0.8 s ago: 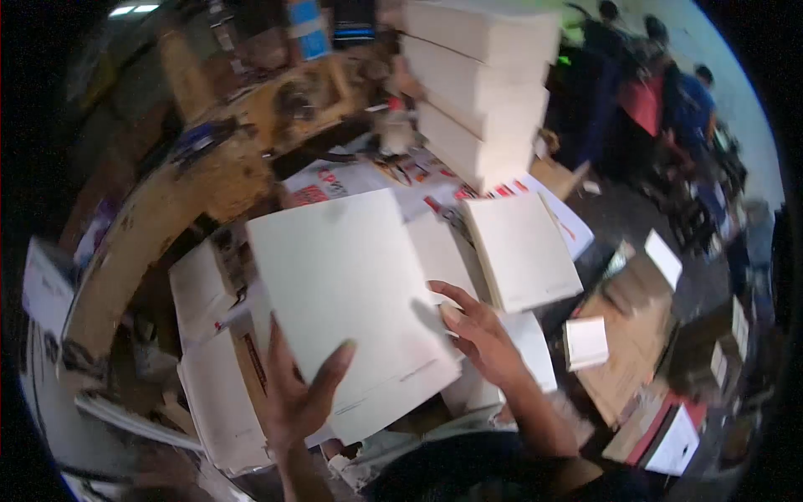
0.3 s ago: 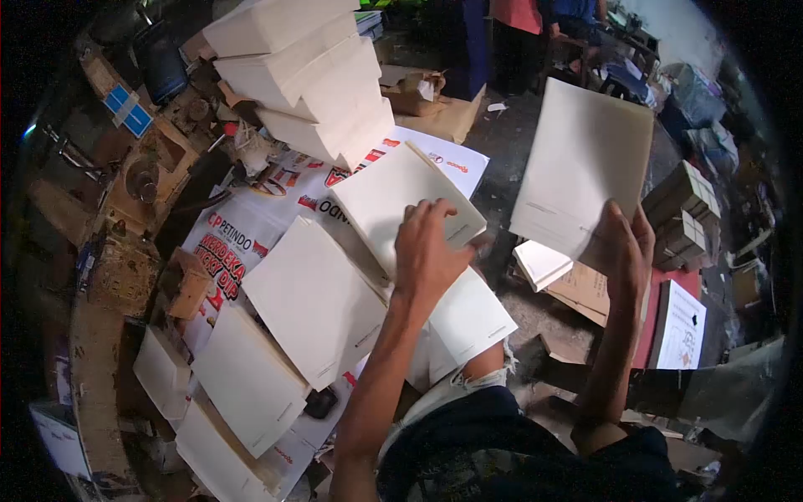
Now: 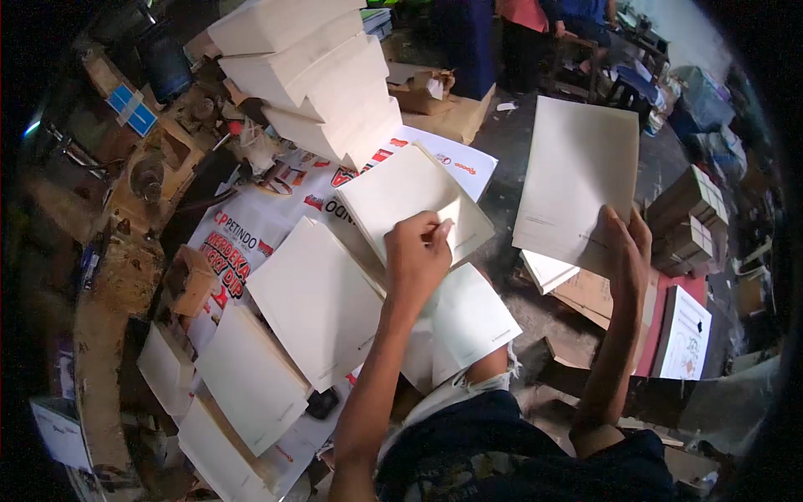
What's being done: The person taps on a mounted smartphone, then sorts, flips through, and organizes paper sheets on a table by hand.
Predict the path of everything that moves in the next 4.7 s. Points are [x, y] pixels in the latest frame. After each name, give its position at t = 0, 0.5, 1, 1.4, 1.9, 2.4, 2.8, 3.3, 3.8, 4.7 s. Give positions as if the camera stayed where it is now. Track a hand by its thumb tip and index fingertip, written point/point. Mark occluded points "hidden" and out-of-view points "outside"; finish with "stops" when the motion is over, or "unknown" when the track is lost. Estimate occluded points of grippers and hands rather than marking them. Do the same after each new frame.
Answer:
bundle of folded cream sheets: [577, 182] [499, 183] [448, 212] [432, 201] [364, 285] [298, 328] [212, 436] [216, 455] stops
bundle of folded cream sheets: hidden hidden hidden hidden [390, 220] [390, 220] [390, 220] [420, 210] [420, 212] [330, 297]
folded cream paper sheet: [248, 376] [248, 376] [248, 376] [248, 376] [248, 376] [241, 391] hidden hidden hidden hidden
left hand: [456, 228]/[445, 230] [442, 230]/[436, 237] [374, 345]/[345, 333] [310, 335]/[315, 342] [290, 409]/[268, 398] [227, 442]/[222, 432] [187, 459]/[179, 453] [193, 441]/[166, 438] [354, 337]/[334, 327] [294, 407]/[266, 392]
right hand: [612, 207]/[610, 192] [524, 181]/[527, 171] [476, 187]/[477, 195] [451, 207]/[455, 181] [379, 284]/[386, 250] [299, 347]/[302, 305] [255, 401]/[229, 378] [463, 212]/[478, 185] [459, 203]/[468, 190] [358, 270]/[372, 252]

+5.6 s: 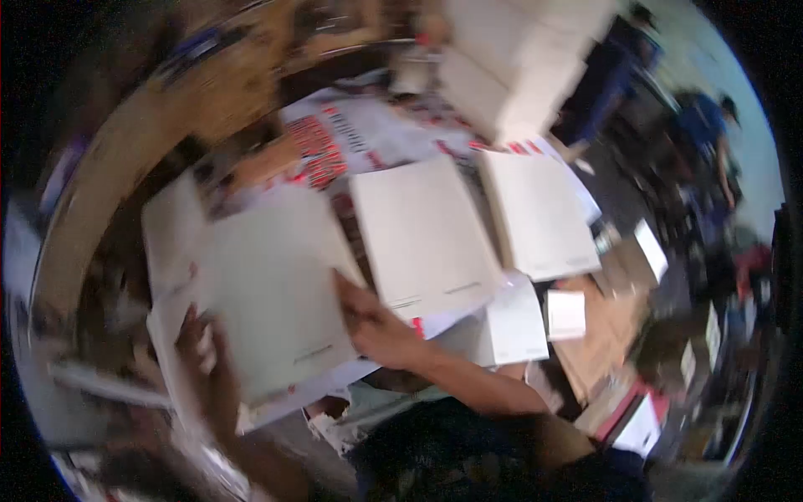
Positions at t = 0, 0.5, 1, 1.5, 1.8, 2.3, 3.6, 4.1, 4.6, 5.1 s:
bundle of folded cream sheets: [274, 299] [287, 299] [290, 270] [645, 255] [674, 274] [651, 222] [443, 235] [443, 241] [289, 278] [167, 336]
folded cream paper sheet: [542, 213] [542, 213] [542, 213] [542, 213] [542, 208] [558, 214] hidden hidden hidden hidden
left hand: [220, 328]/[204, 313] [260, 311]/[240, 295] [265, 315]/[227, 288] [589, 249]/[581, 235] [588, 255]/[582, 244] [589, 235]/[573, 243] [442, 292]/[428, 274] [317, 325]/[299, 331] [235, 311]/[228, 289] [134, 364]/[118, 349]
right hand: [340, 314]/[329, 263] [335, 294]/[337, 292] [386, 310]/[379, 260] [661, 292]/[660, 279] [681, 304]/[681, 293] [673, 245]/[672, 231] [495, 244]/[490, 219] [479, 255]/[481, 225] [329, 302]/[342, 253] [351, 321]/[337, 269]

